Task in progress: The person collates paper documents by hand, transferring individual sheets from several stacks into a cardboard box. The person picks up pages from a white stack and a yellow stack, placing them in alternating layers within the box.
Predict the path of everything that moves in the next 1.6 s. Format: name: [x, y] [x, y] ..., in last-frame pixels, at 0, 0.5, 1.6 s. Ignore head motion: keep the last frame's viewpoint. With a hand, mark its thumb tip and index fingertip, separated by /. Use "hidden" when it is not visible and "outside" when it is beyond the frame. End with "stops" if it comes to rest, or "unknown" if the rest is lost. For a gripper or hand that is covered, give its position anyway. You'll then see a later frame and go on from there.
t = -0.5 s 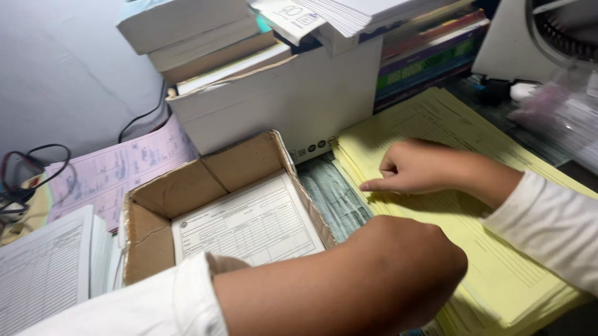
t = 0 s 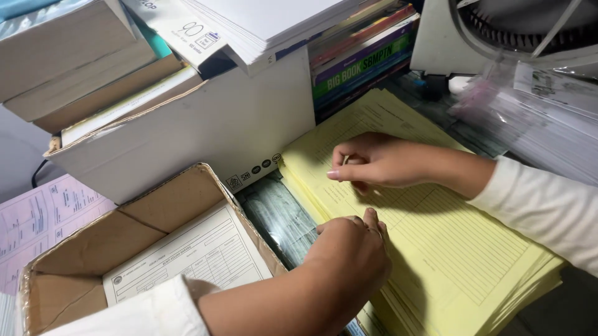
yellow printed form sheet: [411, 203] [402, 195] [224, 312]
left hand: [368, 263]/[380, 221] [351, 252]/[356, 265] outside
right hand: [330, 179]/[348, 184] [432, 243]/[441, 235] outside

